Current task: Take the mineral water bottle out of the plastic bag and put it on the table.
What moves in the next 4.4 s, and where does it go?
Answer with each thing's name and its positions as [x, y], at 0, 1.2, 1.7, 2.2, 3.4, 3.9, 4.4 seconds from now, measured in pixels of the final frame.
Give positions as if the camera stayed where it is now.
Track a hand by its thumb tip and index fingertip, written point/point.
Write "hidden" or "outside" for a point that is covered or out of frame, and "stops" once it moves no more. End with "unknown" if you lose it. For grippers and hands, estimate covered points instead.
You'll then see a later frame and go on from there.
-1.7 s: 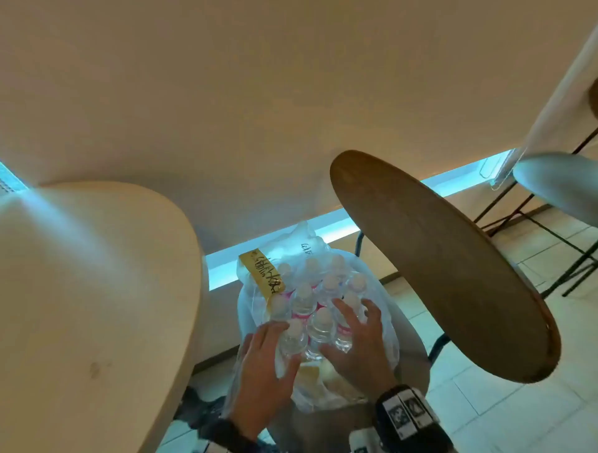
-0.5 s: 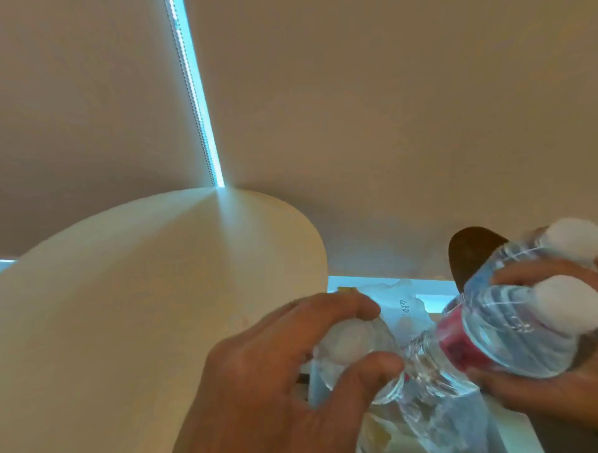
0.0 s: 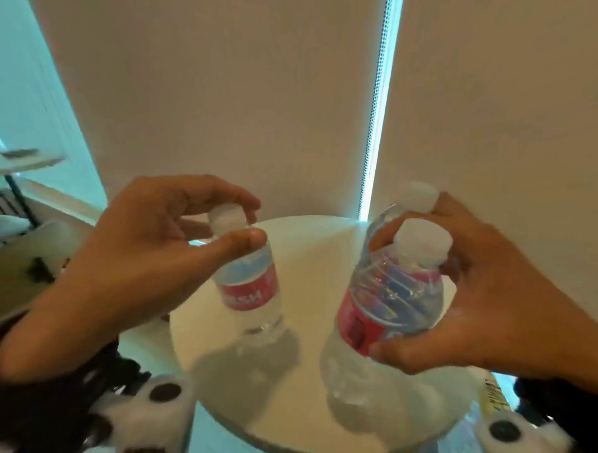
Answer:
clear water bottle, pink and blue label: hidden [210, 244] [217, 225] stops
clear water bottle, pink and blue label: hidden hidden hidden hidden outside outside [304, 312]
clear water bottle, pink and blue label: hidden hidden hidden hidden outside outside [361, 271]

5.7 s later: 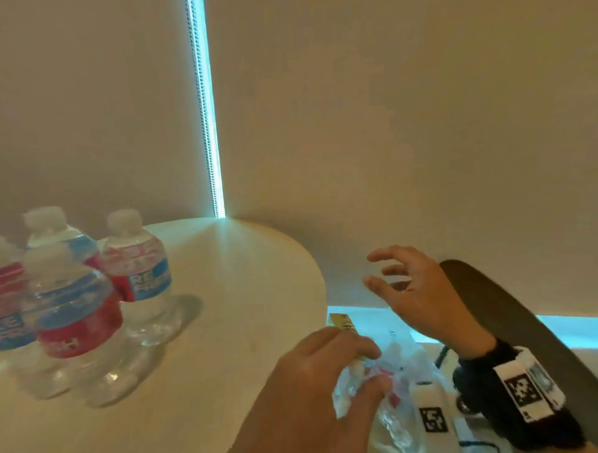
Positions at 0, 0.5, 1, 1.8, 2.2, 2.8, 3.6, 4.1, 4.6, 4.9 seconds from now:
clear water bottle, pink and blue label: hidden hidden hidden [399, 396] [372, 323] [184, 335] [164, 320] [159, 314] stops
clear water bottle, pink and blue label: hidden hidden hidden [444, 379] [442, 287] [234, 269] [205, 269] [205, 256] stops
left hand: [393, 389]/[387, 362] [377, 401]/[385, 363] [354, 442]/[372, 406] [438, 391]/[417, 371] [429, 303]/[372, 303] [220, 240]/[180, 272] [192, 233]/[148, 254] [208, 229]/[158, 205] [428, 407]/[411, 398] [403, 395]/[389, 363]
right hand: [364, 279]/[365, 260] [414, 403]/[419, 372] [396, 403]/[410, 370] [426, 383]/[457, 357] [427, 290]/[455, 235] [217, 263]/[234, 215] [188, 262]/[201, 218] [276, 255]/[291, 221] [402, 396]/[411, 388] [410, 401]/[428, 384]

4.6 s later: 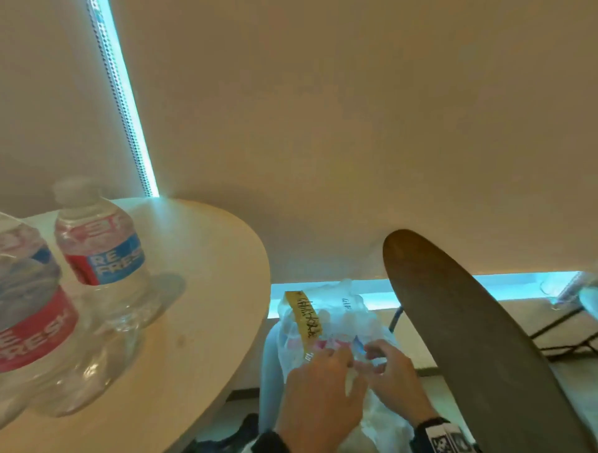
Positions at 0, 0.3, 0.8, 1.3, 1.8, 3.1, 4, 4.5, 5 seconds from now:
clear water bottle, pink and blue label: hidden hidden [344, 339] [344, 365] [343, 380] [151, 278] [147, 287] stops
clear water bottle, pink and blue label: [360, 341] [360, 341] [369, 345] [371, 372] [393, 369] [190, 235] [186, 231] stops
left hand: [372, 379]/[357, 370] [354, 364]/[342, 334] [358, 344]/[337, 317] [356, 380]/[348, 352] [374, 397]/[365, 354] [179, 250]/[135, 215] [351, 384]/[354, 372] [311, 357]/[295, 336] [306, 347]/[295, 334]
right hand: [353, 366]/[361, 357] [362, 368]/[379, 349] [354, 354]/[374, 333] [355, 383]/[372, 354] [380, 381]/[398, 348] [162, 227]/[180, 185] [350, 341]/[346, 341] [327, 349]/[325, 328] [313, 337]/[325, 305]

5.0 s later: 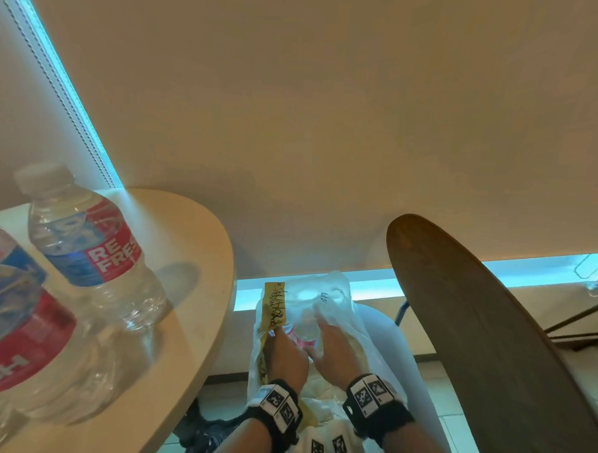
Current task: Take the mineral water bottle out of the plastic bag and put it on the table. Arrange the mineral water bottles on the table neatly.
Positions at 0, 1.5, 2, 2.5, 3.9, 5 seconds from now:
clear water bottle, pink and blue label: [288, 334] hidden hidden hidden outside outside
clear water bottle, pink and blue label: [308, 334] hidden hidden hidden [1, 152] [1, 157]

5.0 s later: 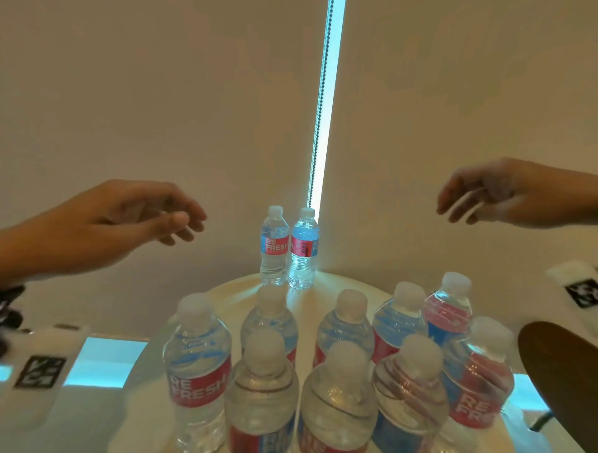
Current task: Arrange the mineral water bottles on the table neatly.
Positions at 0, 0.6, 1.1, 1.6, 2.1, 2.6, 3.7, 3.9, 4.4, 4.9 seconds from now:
clear water bottle, pink and blue label: [198, 374] [206, 377] [251, 250] [332, 248] [331, 252] [331, 252] [358, 255] stops
clear water bottle, pink and blue label: [270, 325] [270, 325] [270, 325] [270, 325] [270, 325] [270, 325] [270, 325] [274, 327] [279, 275] [273, 264]
clear water bottle, pink and blue label: [400, 322] [400, 322] [400, 322] [400, 322] [400, 322] [400, 322] [400, 322] [394, 317] [323, 262] [307, 264]
clear water bottle, pink and blue label: [447, 316] [447, 315] [430, 255] [371, 252] [361, 253] [362, 253] [391, 251] stops
left hand: [190, 215]/[205, 215] [209, 344]/[220, 310] [251, 218]/[249, 205] [346, 221]/[338, 213] [348, 226]/[334, 215] [348, 229]/[336, 216] [272, 311]/[285, 286] [277, 297]/[281, 287] [286, 232]/[285, 234] [282, 225]/[281, 224]
right hand: [474, 215]/[442, 213] [452, 340]/[430, 284] [433, 251]/[426, 213] [367, 240]/[366, 215] [353, 244]/[354, 221] [357, 247]/[356, 220] [414, 323]/[375, 295] [405, 310]/[378, 290] [323, 240]/[324, 231] [299, 239]/[304, 230]

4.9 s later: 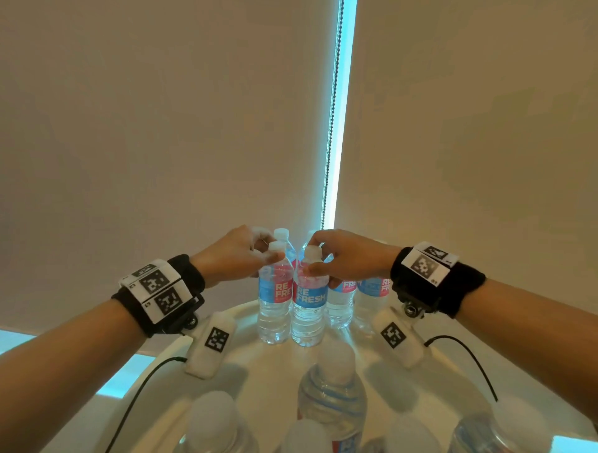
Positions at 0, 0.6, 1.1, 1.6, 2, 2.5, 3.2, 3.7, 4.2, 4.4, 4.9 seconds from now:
clear water bottle, pink and blue label: [215, 432] [215, 432] [215, 432] outside [238, 396] [334, 309] [349, 303] [356, 314] stops
clear water bottle, pink and blue label: [306, 441] [306, 441] [306, 441] [306, 441] [306, 441] [306, 441] [306, 441] [306, 441] [306, 441] [306, 441] outside
clear water bottle, pink and blue label: [333, 397] [333, 397] [333, 397] [335, 402] [343, 370] [385, 315] [389, 309] [396, 318] stops
clear water bottle, pink and blue label: [505, 432] [505, 432] [505, 432] [505, 432] [505, 432] [505, 432] [505, 432] [505, 432] [505, 432] [505, 432] outside
left hand: [284, 252]/[284, 251] [281, 260]/[280, 252] [241, 271]/[242, 251] outside/[245, 413] [243, 358]/[252, 339] [353, 261]/[344, 256] [366, 263]/[349, 259] [342, 260]/[331, 242] [279, 400]/[298, 326] outside outside/[341, 447]
right hand: [302, 267]/[309, 257] [303, 272]/[311, 252] [372, 329]/[334, 286] [343, 383]/[299, 360] [358, 327]/[329, 315] [390, 273]/[375, 266] [386, 269]/[376, 264] [407, 264]/[395, 237] outside/[543, 330] outside/[562, 408] outside

